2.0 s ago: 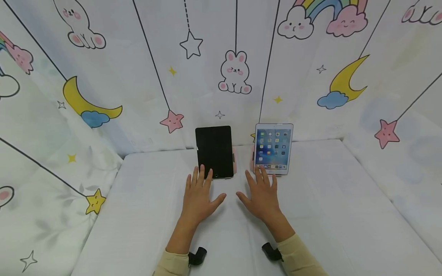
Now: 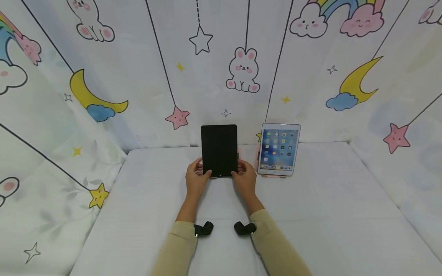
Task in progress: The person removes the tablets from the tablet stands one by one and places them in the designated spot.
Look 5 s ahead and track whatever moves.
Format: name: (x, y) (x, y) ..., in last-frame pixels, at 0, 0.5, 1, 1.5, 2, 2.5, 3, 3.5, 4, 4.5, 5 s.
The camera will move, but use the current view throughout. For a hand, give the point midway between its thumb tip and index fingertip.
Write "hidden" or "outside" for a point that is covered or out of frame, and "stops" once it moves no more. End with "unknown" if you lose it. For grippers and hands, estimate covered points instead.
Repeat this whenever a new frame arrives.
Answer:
black tablet: (220, 151) (220, 151) (220, 151) (220, 151) (220, 151) (216, 150) (210, 150) (202, 150) (193, 150) (186, 153) (182, 159)
left hand: (208, 165) (206, 166) (206, 166) (206, 166) (204, 165) (200, 165) (194, 165) (186, 166) (176, 166) (169, 168) (164, 171)
right hand: (237, 167) (237, 168) (236, 168) (236, 167) (235, 167) (232, 167) (226, 167) (219, 167) (209, 168) (203, 168) (198, 172)

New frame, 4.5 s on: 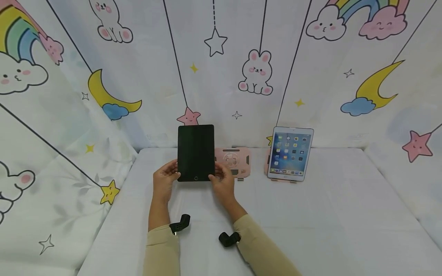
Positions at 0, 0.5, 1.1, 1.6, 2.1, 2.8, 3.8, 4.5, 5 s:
black tablet: (196, 153) (192, 159) (191, 167) (191, 169) stops
left hand: (179, 168) (174, 171) (173, 176) (172, 177) (173, 178) (173, 179) (177, 161) (237, 136) (272, 145)
right hand: (212, 169) (207, 173) (205, 179) (205, 179) (205, 180) (203, 182) (211, 169) (252, 142) (291, 139)

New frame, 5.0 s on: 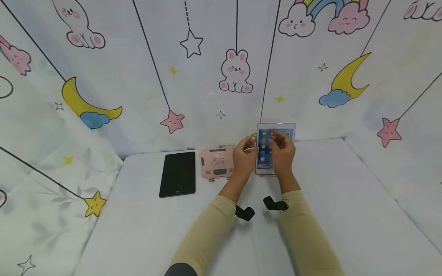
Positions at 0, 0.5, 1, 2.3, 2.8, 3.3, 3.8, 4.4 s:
white tablet with lit screen: (275, 148) (275, 148) (274, 148) (275, 149) (274, 148) (275, 148) (277, 147) (312, 147)
left hand: (255, 141) (261, 150) (260, 158) (260, 168) (261, 167) (261, 167) (264, 166) (297, 164)
right hand: (274, 135) (294, 147) (293, 160) (291, 166) (293, 162) (293, 162) (296, 160) (331, 161)

